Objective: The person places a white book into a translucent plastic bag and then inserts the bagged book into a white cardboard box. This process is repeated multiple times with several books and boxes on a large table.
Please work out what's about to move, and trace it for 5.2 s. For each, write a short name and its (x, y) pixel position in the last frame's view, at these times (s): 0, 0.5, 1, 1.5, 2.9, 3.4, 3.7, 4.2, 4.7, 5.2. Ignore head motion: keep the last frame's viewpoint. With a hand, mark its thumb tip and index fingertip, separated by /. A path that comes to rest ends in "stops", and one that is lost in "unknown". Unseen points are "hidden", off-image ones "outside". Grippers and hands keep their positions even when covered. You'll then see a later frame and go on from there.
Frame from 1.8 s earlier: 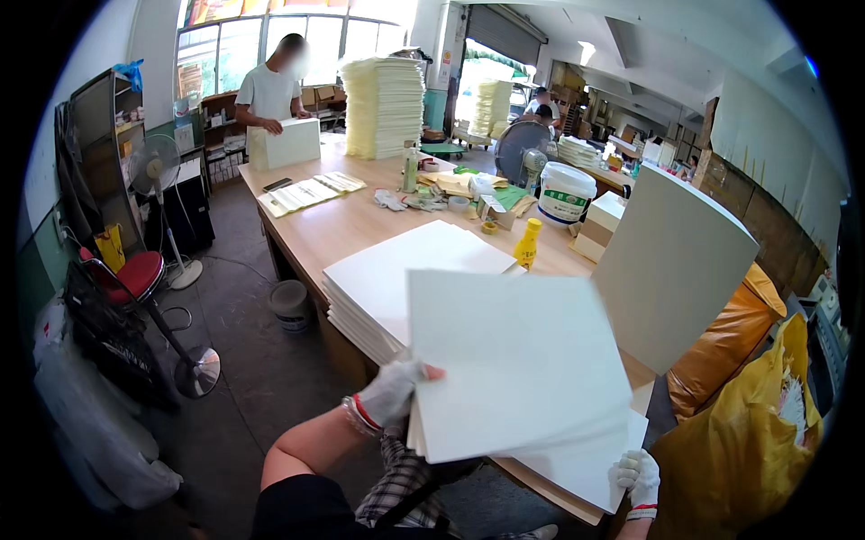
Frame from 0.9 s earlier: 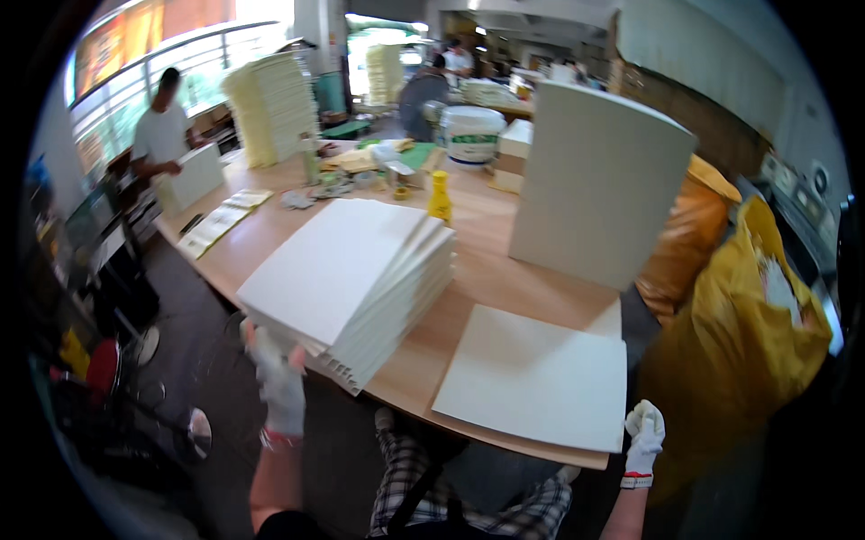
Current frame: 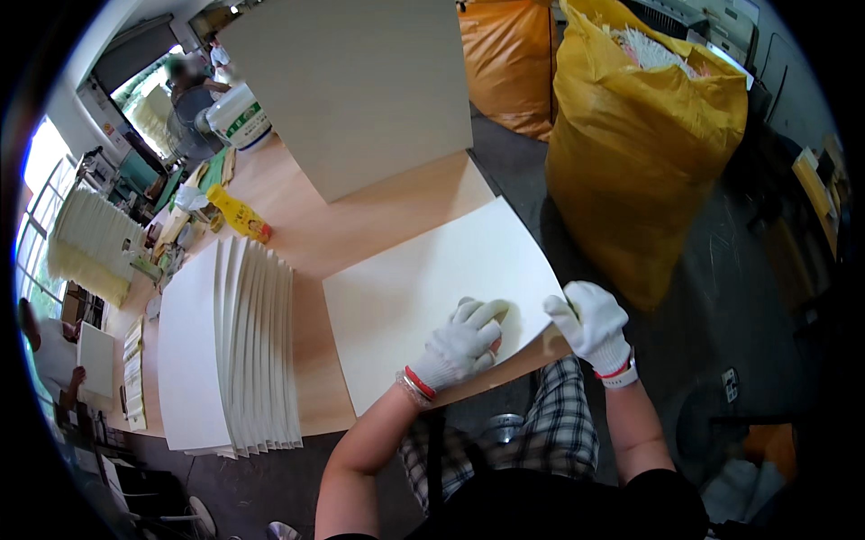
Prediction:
left hand: (492, 349)/(491, 338) (504, 354)/(485, 336) (490, 345)/(496, 293) (502, 351)/(499, 317) (491, 340)/(511, 305) (498, 329)/(502, 306) (509, 341)/(498, 309) (500, 329)/(513, 308) (493, 331)/(513, 309) (499, 337)/(514, 310)
right hand: (549, 307)/(571, 312) (552, 280)/(549, 258) (545, 278)/(540, 263) (546, 278)/(542, 256) (538, 282)/(544, 276) (543, 283)/(546, 283) (548, 282)/(542, 267) (544, 280)/(541, 272) stops

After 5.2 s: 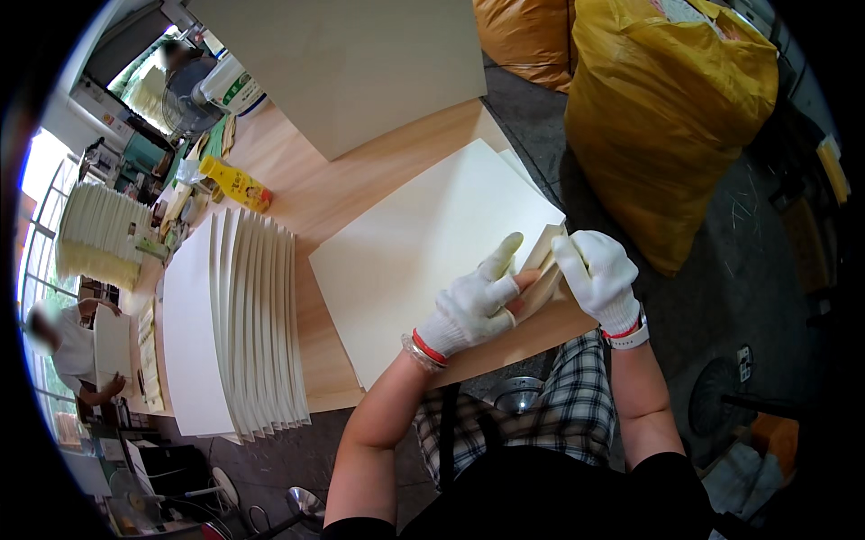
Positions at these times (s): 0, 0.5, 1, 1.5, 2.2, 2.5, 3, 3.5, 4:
left hand: (514, 309)/(532, 280) (523, 314)/(526, 283) (505, 308)/(539, 279) (532, 308)/(521, 269) (510, 297)/(528, 277) (520, 311)/(532, 276) (509, 300)/(534, 277) (517, 303)/(535, 276) (523, 313)/(526, 241)
right hand: (565, 251)/(562, 245) (567, 246)/(565, 240) (567, 252)/(582, 265) (568, 248)/(576, 257) (565, 251)/(577, 266) (566, 250)/(575, 265) (562, 249)/(573, 264) (562, 251)/(572, 262) (599, 247)/(569, 245)

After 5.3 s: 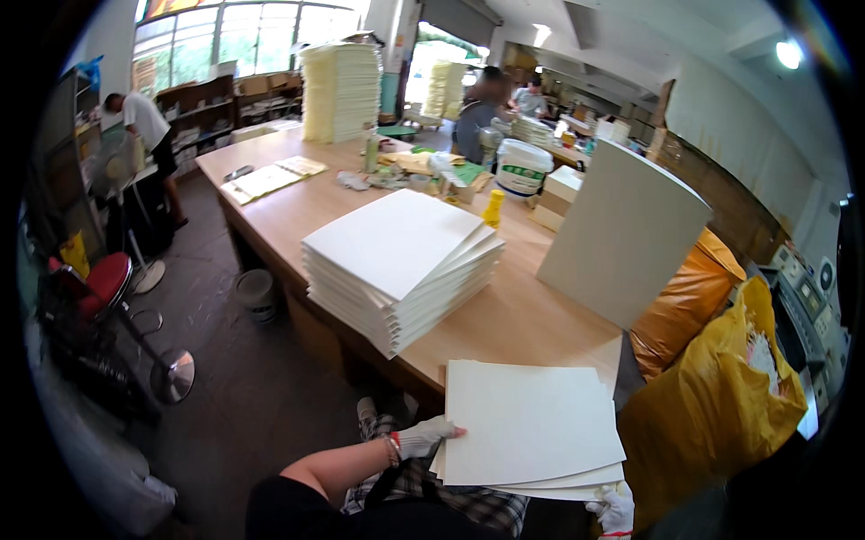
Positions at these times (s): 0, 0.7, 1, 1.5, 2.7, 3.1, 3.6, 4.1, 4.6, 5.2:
bunch of white sheets: (531, 424) (495, 286) (421, 224) (405, 249) (327, 215) (311, 199) (316, 207) (321, 201) (321, 201) hidden
thick staggered stack of white sheets: (403, 270) (403, 270) (403, 270) (403, 270) (327, 226) (314, 211) (314, 215) (275, 153) stops
left hand: (461, 427)/(472, 423) (437, 337)/(429, 305) (381, 271)/(372, 257) (365, 308)/(357, 312) (272, 262)/(285, 270) (269, 244)/(277, 256) (236, 224)/(237, 223) (243, 216)/(246, 218) (235, 207)/(244, 204) (221, 203)/(227, 209)
right hand: (606, 488)/(606, 473) (623, 333)/(616, 318) (534, 227)/(529, 219) (533, 289)/(522, 288) (391, 250)/(381, 245) (376, 241)/(370, 238) (390, 255)/(390, 256) (274, 310)/(280, 314) (236, 180)/(242, 174) (252, 201)/(262, 197)

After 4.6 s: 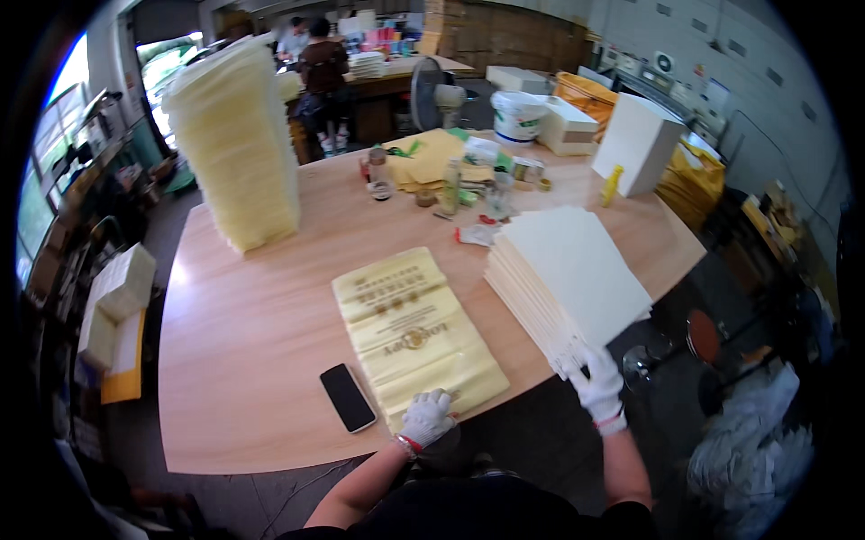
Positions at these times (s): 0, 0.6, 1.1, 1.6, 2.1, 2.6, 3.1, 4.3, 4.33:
thin white paper booklet: hidden (582, 273) (556, 352) (547, 365) (488, 368) (488, 360) (443, 368) stops
translucent printed plastic bag: (416, 337) (423, 341) (423, 341) (419, 340) (408, 337) (409, 329) (416, 313) (441, 381) (441, 380)
left hand: (456, 414)/(452, 396) (533, 417)/(536, 409) (507, 415)/(500, 378) (452, 401)/(447, 395) (457, 387)/(449, 390) (424, 334)/(427, 333) (470, 380)/(473, 357) (413, 467)/(414, 463) (411, 469)/(413, 464)
right hand: (568, 369)/(579, 353) (603, 345)/(605, 329) (610, 382)/(590, 382) (543, 406)/(550, 389) (510, 396)/(488, 381) (512, 401)/(518, 385) (483, 345)/(497, 325) (517, 439)/(512, 419) (520, 444)/(513, 424)

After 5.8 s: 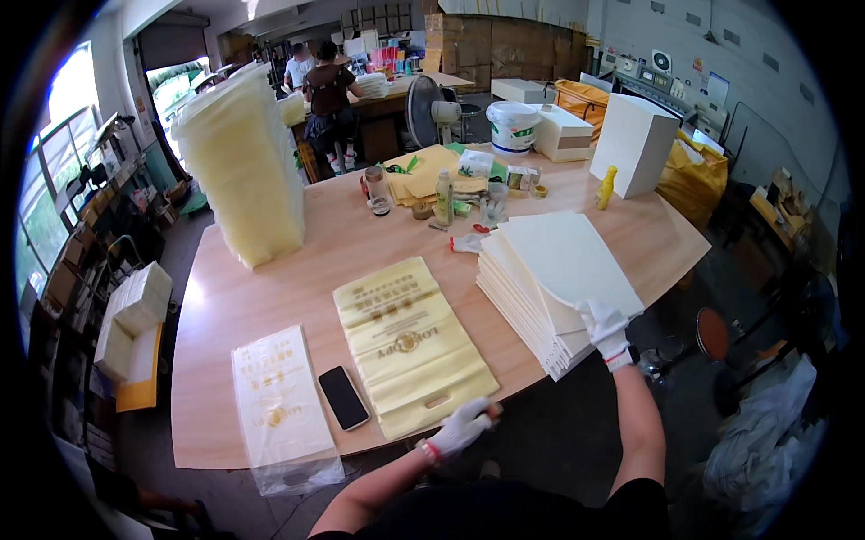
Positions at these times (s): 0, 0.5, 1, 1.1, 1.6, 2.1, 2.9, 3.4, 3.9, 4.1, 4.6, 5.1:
thin white paper booklet: (570, 267) (533, 362) (518, 368) (514, 370) (444, 355) (476, 377) (430, 392) (421, 373) (301, 369) (276, 398) stops
translucent printed plastic bag: (411, 344) (411, 344) (405, 343) (404, 344) (401, 340) (407, 341) (418, 362) (426, 385) (306, 382) (280, 412) stops
left hand: (487, 420)/(491, 414) (493, 430)/(483, 398) (439, 399)/(432, 396) (440, 397)/(434, 398) (418, 362)/(420, 362) (475, 355)/(477, 338) (392, 428)/(388, 427) (402, 477)/(405, 471) (287, 463)/(292, 461) (251, 468)/(253, 461) (353, 506)/(354, 506) (495, 387)/(500, 385)
right hand: (575, 323)/(581, 310) (570, 389)/(556, 385) (523, 401)/(526, 392) (521, 403)/(524, 394) (463, 370)/(457, 364) (493, 394)/(506, 385) (499, 409)/(491, 373) (522, 442)/(522, 419) (386, 424)/(376, 419) (333, 456)/(336, 454) (526, 349)/(531, 318) (564, 316)/(569, 311)

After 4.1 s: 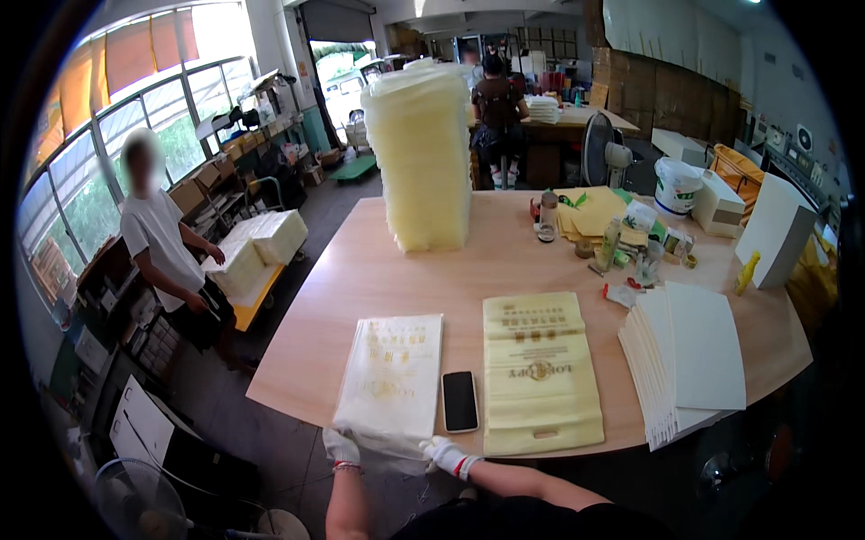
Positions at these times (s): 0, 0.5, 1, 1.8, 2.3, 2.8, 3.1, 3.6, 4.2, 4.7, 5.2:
thin white paper booklet: hidden (699, 345) (707, 352) (646, 437) (586, 415) (608, 404) (601, 429) (558, 416) (547, 432) (543, 413) (395, 383)
translucent printed plastic bag: (541, 371) (541, 371) (541, 371) (547, 371) (535, 370) (544, 367) (557, 378) (557, 351) (546, 429) (542, 425) (393, 396)
left hand: (332, 426)/(337, 421) (408, 497)/(408, 497) (608, 437)/(611, 437) (564, 440)/(559, 428) (564, 413)/(556, 418) (553, 363)/(556, 367) (609, 402)/(617, 384) (532, 379)/(534, 367) (490, 491)/(493, 479) (491, 478)/(493, 476) (334, 435)/(338, 436)
right hand: (420, 447)/(423, 445) (644, 412)/(661, 384) (689, 392)/(694, 388) (628, 467)/(637, 456) (605, 436)/(583, 424) (616, 435)/(617, 425) (603, 455)/(613, 438) (609, 397)/(619, 382) (586, 496)/(595, 465) (600, 474)/(594, 471) (428, 451)/(431, 454)

